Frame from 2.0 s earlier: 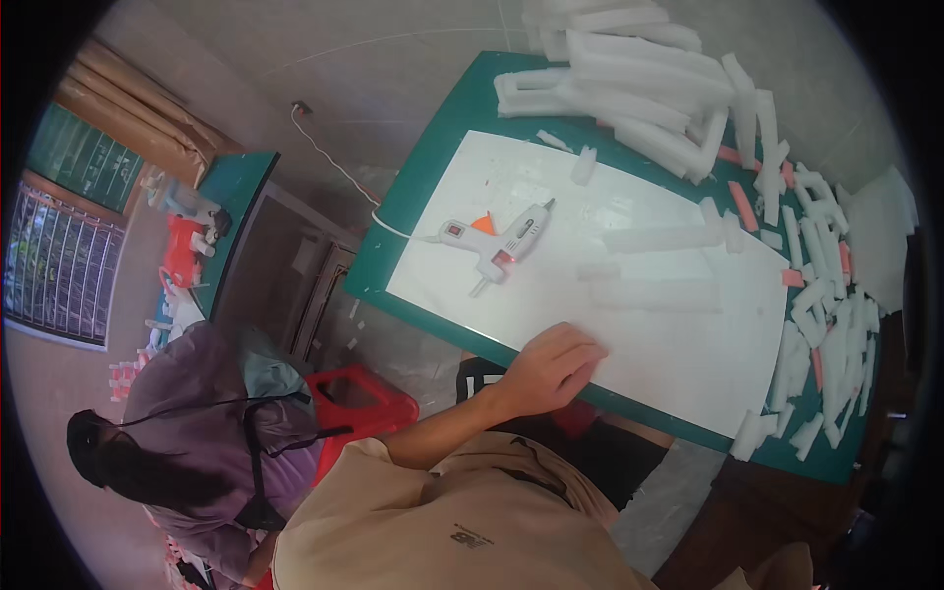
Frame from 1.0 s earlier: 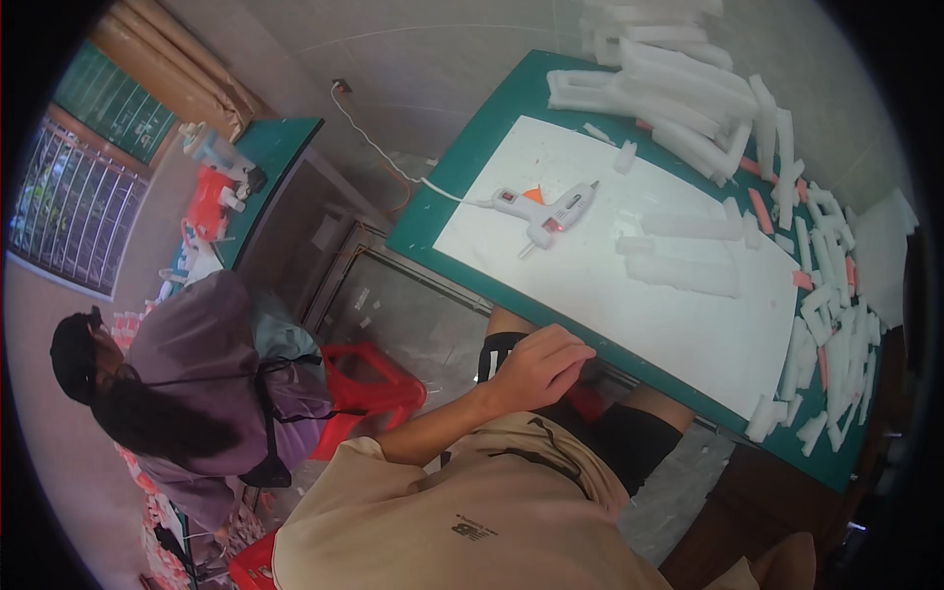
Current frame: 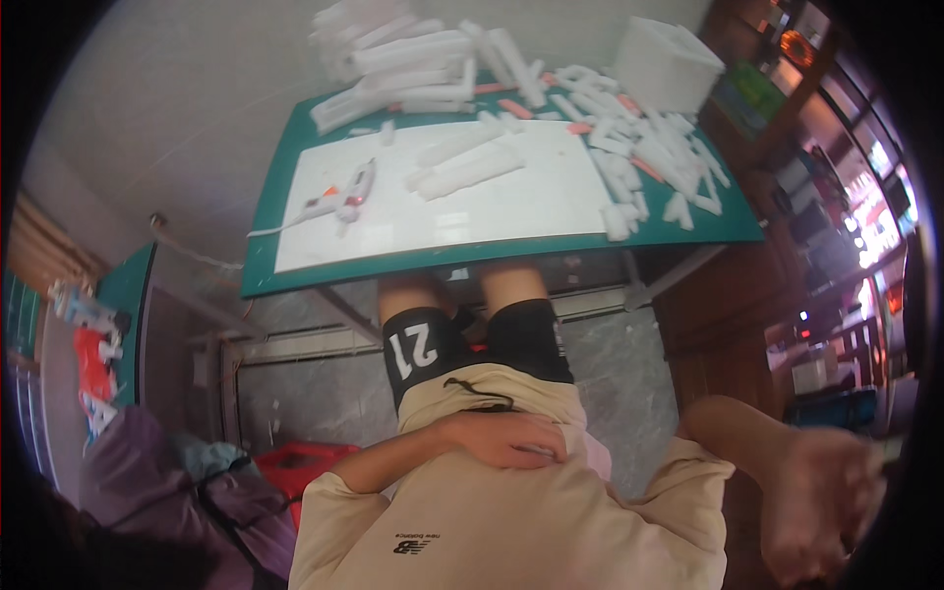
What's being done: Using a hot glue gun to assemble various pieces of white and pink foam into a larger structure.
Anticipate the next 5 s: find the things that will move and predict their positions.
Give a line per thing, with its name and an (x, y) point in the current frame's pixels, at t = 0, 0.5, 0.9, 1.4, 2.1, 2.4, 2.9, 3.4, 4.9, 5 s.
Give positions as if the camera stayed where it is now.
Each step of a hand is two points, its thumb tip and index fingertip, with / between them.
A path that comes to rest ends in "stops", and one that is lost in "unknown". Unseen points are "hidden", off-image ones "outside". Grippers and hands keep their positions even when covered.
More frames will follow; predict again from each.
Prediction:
small flat white foam block: (614, 223) (614, 223) (621, 225) (612, 223) (568, 177) stops
left hand: (545, 463)/(556, 465) (534, 454)/(541, 454) (508, 439)/(525, 443) (503, 418)/(509, 422) (394, 263)/(402, 255) (399, 262)/(406, 253) (389, 256)/(395, 247) (391, 259)/(397, 250) (417, 251)/(421, 238) (414, 250)/(420, 239)

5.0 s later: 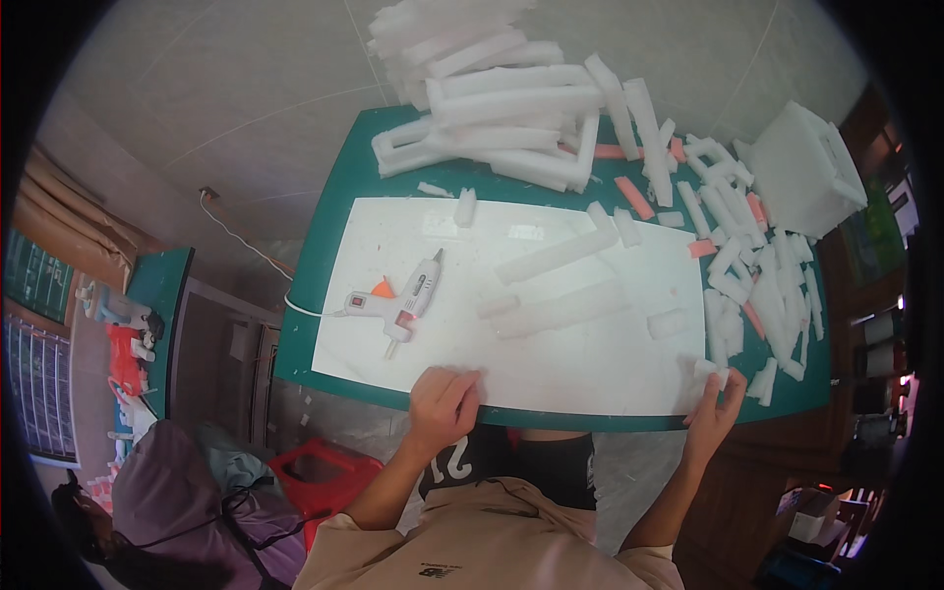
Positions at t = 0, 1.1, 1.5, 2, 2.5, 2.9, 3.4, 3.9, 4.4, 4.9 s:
small white foam block: (706, 372) (710, 352) (706, 334) (701, 324) (704, 372) stops
small narrow white foam piece: hidden hidden hidden (706, 341) (758, 326) (751, 336) (736, 370) stops
short white foam piece: (761, 382) (761, 382) (761, 382) (761, 382) (761, 382) (761, 382) (761, 382) (761, 382) (758, 383) (754, 363)
left hand: (467, 383)/(476, 376) (438, 367)/(442, 356) (439, 370)/(444, 360) (443, 375)/(449, 366) stops
right hand: (716, 374)/(721, 369) (705, 356)/(713, 346) (708, 356)/(717, 341) (704, 351)/(716, 336) (746, 360)/(763, 334) (747, 364)/(760, 344) (776, 411)/(792, 393) (753, 402)/(766, 389) (742, 392)/(763, 379) (746, 385)/(762, 374)

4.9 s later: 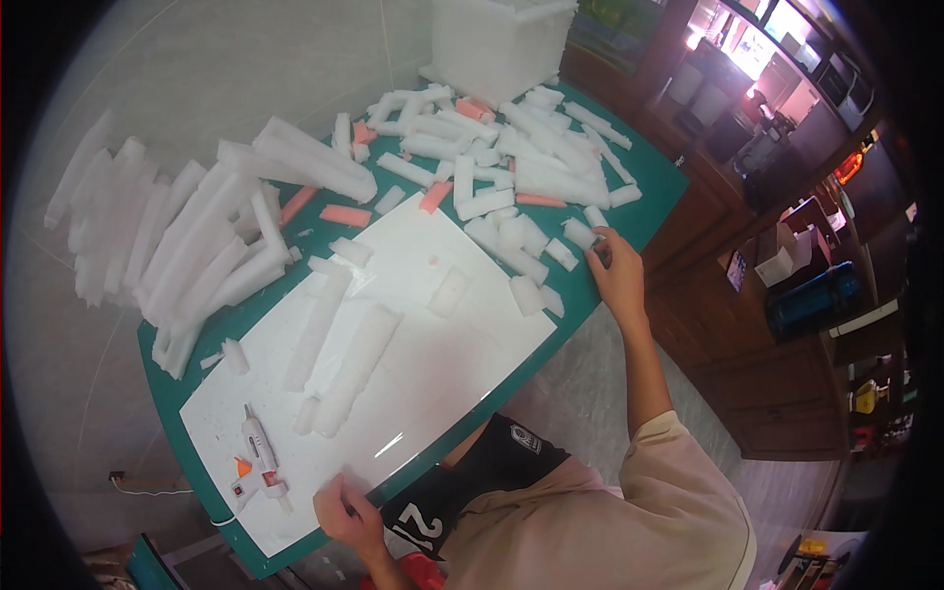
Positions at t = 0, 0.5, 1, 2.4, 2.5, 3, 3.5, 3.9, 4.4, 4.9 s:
long L-shaped white foam strip: (317, 327) (317, 327) (317, 327) (317, 327) (317, 327) (317, 327) (319, 325) (311, 311) (451, 370) (446, 380)
short white foam piece: (580, 233) (567, 241) (563, 243) (573, 235) stops
left hand: (342, 487)/(340, 477) (342, 480)/(336, 473) (347, 479)/(339, 471) (353, 485)/(350, 476) (353, 486)/(349, 475) (341, 442)/(318, 422) (307, 393)/(286, 372) (300, 380)/(286, 365) (409, 434)/(404, 418) (422, 443)/(406, 424)
right hand: (591, 255)/(597, 233) (586, 257)/(584, 236) (582, 256)/(579, 245) (592, 249)/(591, 226) (587, 247)/(586, 230) (589, 228)/(588, 215) (574, 279)/(574, 260) (587, 292)/(585, 274) (513, 200)/(498, 184) (530, 206)/(516, 186)

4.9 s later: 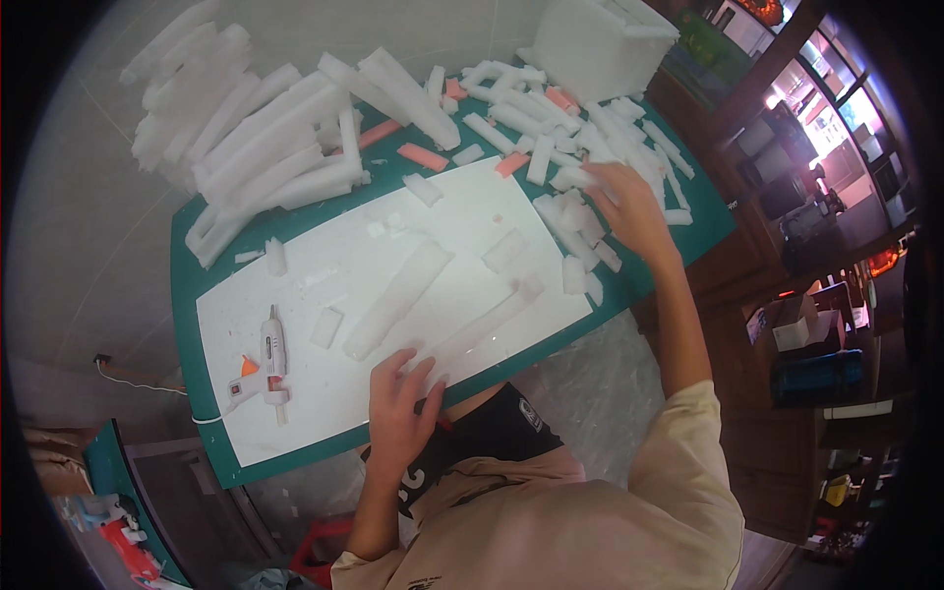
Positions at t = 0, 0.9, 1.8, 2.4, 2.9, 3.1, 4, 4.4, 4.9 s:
white hot glue gun: (273, 363) (273, 363) (273, 363) (273, 363) (273, 363) (273, 365) (381, 443) (391, 457) (388, 458)
short rectangular white foam block: (574, 177) (515, 428) (387, 464) (426, 436) (478, 422) (476, 407) (479, 380) (447, 383) (441, 387)
left hand: (436, 385)/(428, 362) (505, 443)/(502, 423) (400, 475)/(385, 453) (434, 444)/(417, 427) (457, 439)/(455, 423) (259, 421)/(252, 394) (370, 466)/(350, 440) (380, 472)/(363, 448) (380, 476)/(358, 452)
right hand: (594, 195)/(586, 173) (530, 433)/(520, 414) (658, 224)/(657, 194) (603, 352)/(610, 330) (486, 430)/(477, 405) (486, 420)/(479, 387) (489, 395)/(474, 364) (460, 402)/(446, 368) (453, 402)/(437, 370)

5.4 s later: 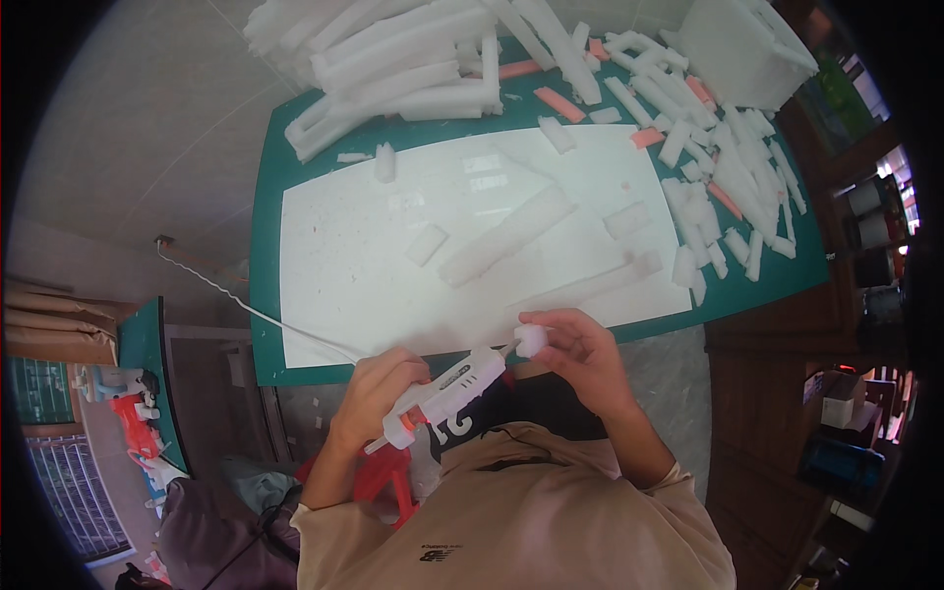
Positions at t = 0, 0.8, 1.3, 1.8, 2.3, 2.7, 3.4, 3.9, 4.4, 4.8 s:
white hot glue gun: (448, 394) (352, 302) (360, 286) stops
long L-shaped white foam strip: (584, 288) (584, 288) (584, 288) (579, 299) (598, 297) (602, 293) (640, 273) (625, 280) (619, 280) (607, 270)
short rectangular white foam block: (531, 339) (588, 343) (611, 317) (611, 325) (619, 355) (620, 360) (629, 353) (660, 345) (659, 346) (652, 342)
left hand: (436, 406)/(421, 377) (334, 331)/(330, 302) (396, 344)/(389, 320) (531, 348)/(526, 315) (559, 359)/(574, 334) (560, 361)/(580, 337) (535, 327)/(547, 306) (589, 349)/(607, 321) (596, 356)/(614, 330) (598, 350)/(614, 325)
right hand: (539, 357)/(531, 318) (552, 354)/(545, 322) (610, 336)/(610, 304) (613, 344)/(614, 304) (618, 374)/(624, 338) (619, 378)/(622, 348) (601, 371)/(622, 321) (630, 360)/(652, 305) (629, 355)/(647, 321) (624, 350)/(641, 315)

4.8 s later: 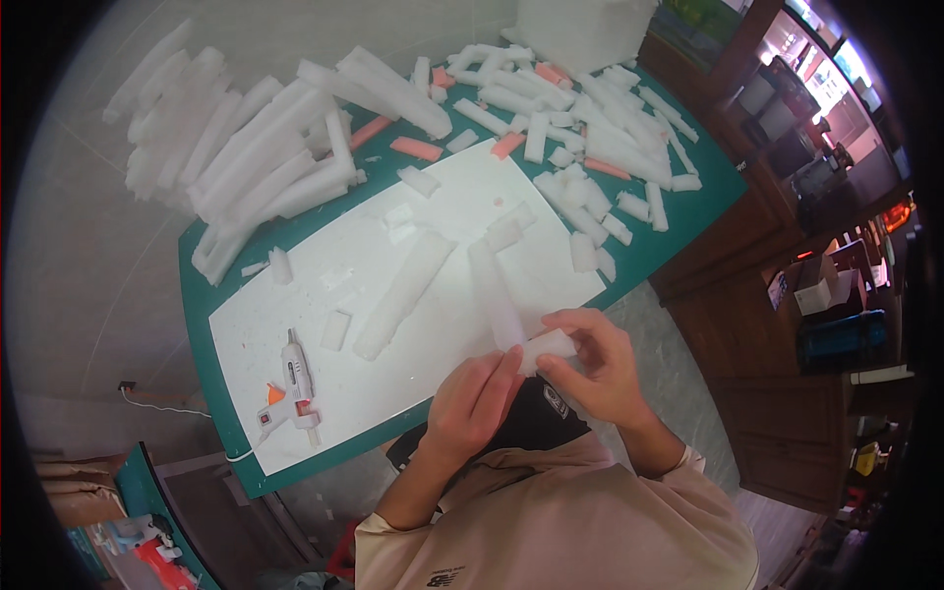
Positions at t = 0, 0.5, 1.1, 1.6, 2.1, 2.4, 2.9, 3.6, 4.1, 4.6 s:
long L-shaped white foam strip: (496, 295) (494, 292) (506, 280) (517, 276) (482, 288) (479, 296) (481, 288) stops
long straight white foam strip: (404, 294) (404, 294) (404, 294) (404, 294) (404, 294) (404, 294) (404, 290) (339, 291) (461, 270) (472, 278)
short rectangular white foam block: (549, 350) (546, 350) (554, 347) (450, 321) (431, 342) (426, 348) (427, 344) (427, 344) hidden hidden
left hand: (516, 370)/(516, 344) (506, 370)/(513, 348) (514, 365)/(516, 345) (462, 343)/(440, 318) (438, 356)/(414, 338) (441, 365)/(412, 346) (386, 368)/(370, 337) (348, 370)/(336, 351) (420, 349)/(408, 321) (429, 354)/(417, 324)
right hand: (541, 360)/(544, 322) (536, 362)/(536, 325) (549, 363)/(552, 319) (569, 371)/(576, 309) (548, 353)/(546, 321) (544, 355)/(539, 333) (549, 344)/(545, 325) (599, 294)/(594, 281) (595, 301)/(590, 289) (588, 307)/(585, 295)

